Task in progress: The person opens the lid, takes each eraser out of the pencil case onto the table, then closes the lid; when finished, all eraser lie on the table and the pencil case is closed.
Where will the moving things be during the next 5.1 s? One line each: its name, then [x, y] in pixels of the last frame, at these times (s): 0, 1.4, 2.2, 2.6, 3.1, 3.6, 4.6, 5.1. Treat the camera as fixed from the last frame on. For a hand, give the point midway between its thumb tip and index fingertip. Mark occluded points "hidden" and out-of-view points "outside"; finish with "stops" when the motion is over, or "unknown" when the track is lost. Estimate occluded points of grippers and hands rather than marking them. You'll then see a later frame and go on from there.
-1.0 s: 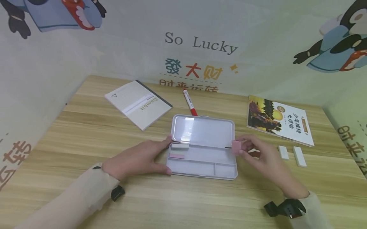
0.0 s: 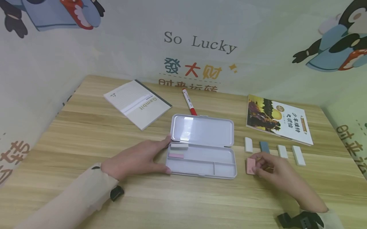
white eraser: [179, 146] [179, 146] [179, 146] [179, 146] [177, 145] [185, 147] [261, 160] [271, 169]
right hand: [243, 161] [237, 152] [185, 142] [174, 143] [174, 145] [182, 149] [252, 154] [262, 162]

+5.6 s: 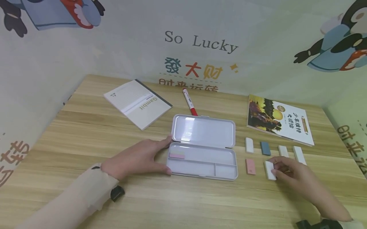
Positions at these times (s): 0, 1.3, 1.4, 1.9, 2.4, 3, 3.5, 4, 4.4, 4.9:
pale green eraser: [178, 153] [178, 153] [178, 153] [178, 153] [176, 152] [177, 151] [200, 153] [255, 162] [287, 173] [287, 175]
right hand: [260, 163] [242, 152] [232, 151] [185, 151] [171, 150] [171, 150] [194, 150] [244, 154] [275, 165] [274, 166]

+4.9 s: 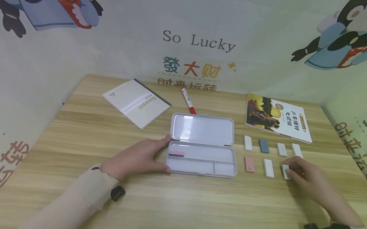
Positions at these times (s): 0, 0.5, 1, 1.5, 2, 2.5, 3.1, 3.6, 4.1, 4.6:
lilac eraser: [176, 154] [176, 154] [176, 154] [176, 154] [176, 154] [174, 155] [180, 154] [211, 153] [264, 160] [301, 172]
right hand: [273, 163] [272, 163] [273, 163] [228, 149] [182, 151] [169, 153] [174, 149] [203, 149] [254, 154] [288, 166]

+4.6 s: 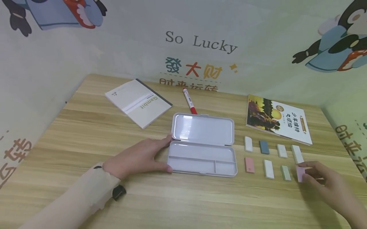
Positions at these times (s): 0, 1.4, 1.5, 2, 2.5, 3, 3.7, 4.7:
white hinged pencil case: [202, 145] [202, 145] [202, 145] [202, 145] [202, 145] [202, 146] [203, 144] [202, 157]
right hand: [288, 167] [284, 151] [269, 144] [225, 122] [223, 122] [223, 121] [227, 120] [215, 159]

